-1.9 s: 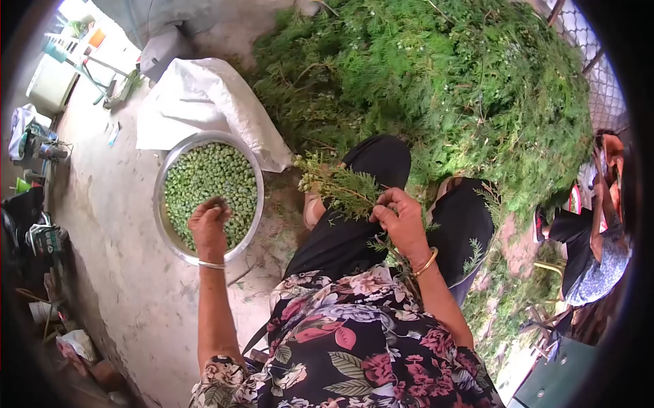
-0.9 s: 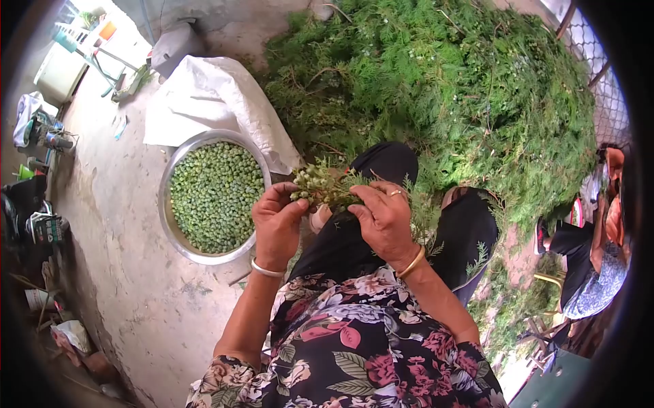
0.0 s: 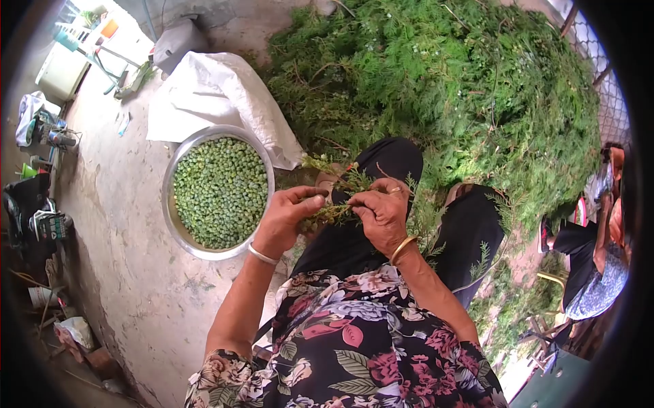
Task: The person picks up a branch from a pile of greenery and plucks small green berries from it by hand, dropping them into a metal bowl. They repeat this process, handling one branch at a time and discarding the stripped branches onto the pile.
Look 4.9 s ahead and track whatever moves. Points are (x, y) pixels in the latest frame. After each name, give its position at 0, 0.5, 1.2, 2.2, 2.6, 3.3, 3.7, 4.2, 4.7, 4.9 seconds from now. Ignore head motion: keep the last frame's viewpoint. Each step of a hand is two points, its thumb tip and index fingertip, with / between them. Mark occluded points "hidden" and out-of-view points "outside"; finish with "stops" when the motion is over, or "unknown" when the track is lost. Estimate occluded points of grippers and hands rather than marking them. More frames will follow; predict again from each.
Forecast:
long forked cypress branch: (356, 198) (357, 196) (355, 196) (360, 196) (361, 192) (359, 194) (360, 194) (360, 193) (368, 190) (367, 190)
left hand: (319, 193)/(326, 191) (301, 201)/(301, 199) (256, 205)/(258, 197) (309, 214)/(306, 208) (253, 199)/(252, 197) (332, 202)/(337, 203) (288, 206)/(288, 203) (335, 206)/(334, 203) (337, 210)/(338, 200) (355, 210)/(353, 202)
right hand: (357, 207)/(354, 203) (359, 208)/(356, 204) (360, 206)/(359, 201) (361, 210)/(356, 204) (364, 205)/(361, 199) (362, 209)/(360, 204) (363, 205)/(362, 199) (363, 204)/(362, 198) (376, 194)/(377, 188) (375, 194)/(376, 191)

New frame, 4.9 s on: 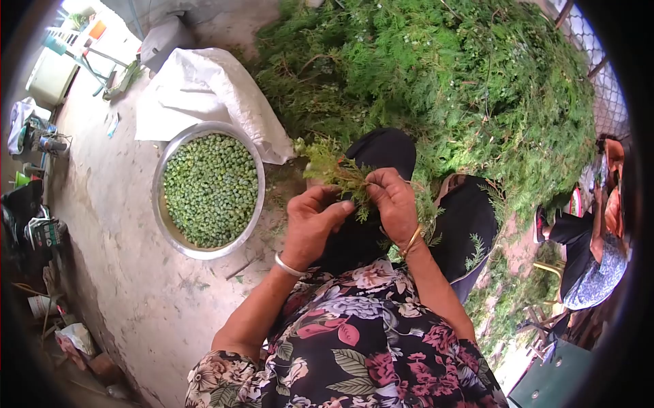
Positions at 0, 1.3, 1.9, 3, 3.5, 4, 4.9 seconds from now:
long forked cypress branch: (359, 184) (351, 190) (350, 191) (345, 193) (353, 196) (350, 199) (358, 195)
left hand: (347, 206)/(345, 196) (334, 212)/(334, 209) (285, 216)/(291, 204) (262, 212)/(251, 184) (329, 228)/(329, 207) (334, 216)/(324, 194) (351, 195)/(346, 196)
right hand: (367, 188)/(368, 184) (355, 200)/(355, 194) (358, 200)/(357, 195) (347, 212)/(344, 203) (357, 191)/(364, 180) (356, 198)/(356, 192) (364, 192)/(367, 187)

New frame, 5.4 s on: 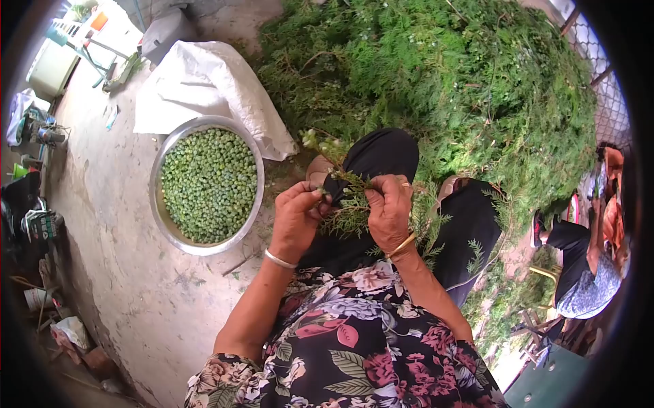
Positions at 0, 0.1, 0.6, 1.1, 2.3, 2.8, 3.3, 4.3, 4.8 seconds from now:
left hand: (319, 191)/(323, 189) (307, 183)/(314, 180) (345, 183)/(345, 178) (320, 179)/(323, 179) (344, 198)/(341, 195) (218, 182)/(224, 184) (328, 178)/(335, 156) (308, 201)/(307, 197) (232, 204)/(234, 203)

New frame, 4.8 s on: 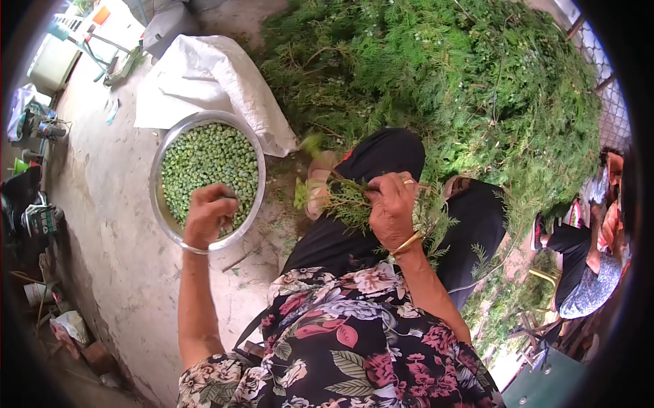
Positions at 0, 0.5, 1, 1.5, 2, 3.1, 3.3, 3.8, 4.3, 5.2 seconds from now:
long forked cypress branch: (365, 202) (362, 200) (363, 199) (362, 205) (370, 198) (411, 221) (411, 221) (395, 229) (400, 224) (591, 225)
left hand: (233, 202)/(234, 201) (275, 171)/(273, 152) (301, 176)/(301, 168) (295, 215)/(291, 211) (215, 200)/(213, 189) (206, 205)/(207, 190) (254, 210)/(252, 194) (305, 208)/(307, 197) (319, 218)/(320, 209) (334, 207)/(331, 193)
right hand: (372, 194)/(374, 187) (371, 194)/(373, 187) (370, 193)/(371, 186) (366, 194)/(368, 188) (379, 189)/(384, 184) (436, 197)/(459, 157) (481, 248)/(495, 230) (442, 324)/(451, 316) (438, 306)/(445, 302) (542, 294)/(538, 287)

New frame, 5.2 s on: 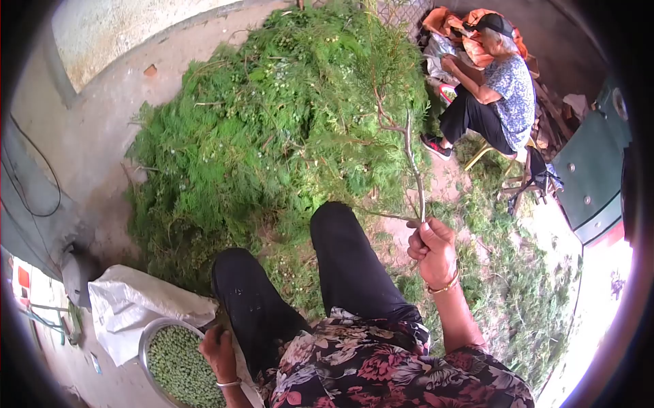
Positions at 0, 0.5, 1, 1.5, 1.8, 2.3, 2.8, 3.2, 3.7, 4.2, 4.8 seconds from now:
long forked cypress branch: (393, 128) (363, 149) (320, 196) (339, 190) (339, 199) (335, 202) (337, 206) (348, 186) (348, 190) (403, 183) (469, 209)
left hand: (227, 334)/(221, 327) (342, 277)/(337, 253) (322, 259)/(313, 254) (238, 264)/(248, 260) (283, 270)/(281, 264) (278, 261)/(277, 254) (176, 240)/(183, 243) (247, 289)/(247, 284) (262, 290)/(262, 295) (142, 320)/(145, 320) (172, 286)/(165, 280)
right hand: (423, 223)/(413, 226) (417, 252)/(401, 260) (396, 272)/(387, 280) (407, 269)/(399, 278) (406, 271)/(400, 282) (402, 270)/(394, 279) (405, 273)/(397, 280) (409, 260)/(399, 267) (410, 259)/(399, 267) (443, 239)/(430, 243) (485, 249)/(480, 251)

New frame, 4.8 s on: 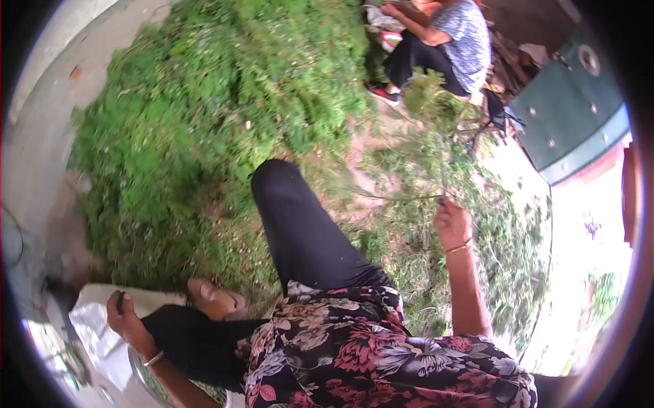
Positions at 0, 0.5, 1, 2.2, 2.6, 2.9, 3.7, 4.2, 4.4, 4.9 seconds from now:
left hand: (124, 297)/(118, 292) (146, 249)/(142, 247) (217, 267)/(210, 266) (171, 188)/(175, 191) (178, 206)/(172, 206) (116, 195)/(115, 196) (110, 188)/(113, 185) (148, 197)/(142, 192) (148, 199)/(144, 195) (102, 199)/(113, 197)
right hand: (449, 196)/(444, 199) (416, 188)/(415, 186) (175, 161)/(176, 159) (155, 179)/(169, 176) (158, 179)/(156, 175) (156, 179)/(155, 176) (163, 177)/(165, 178) (167, 191)/(163, 191) (165, 191)/(163, 192) (160, 186)/(170, 188)

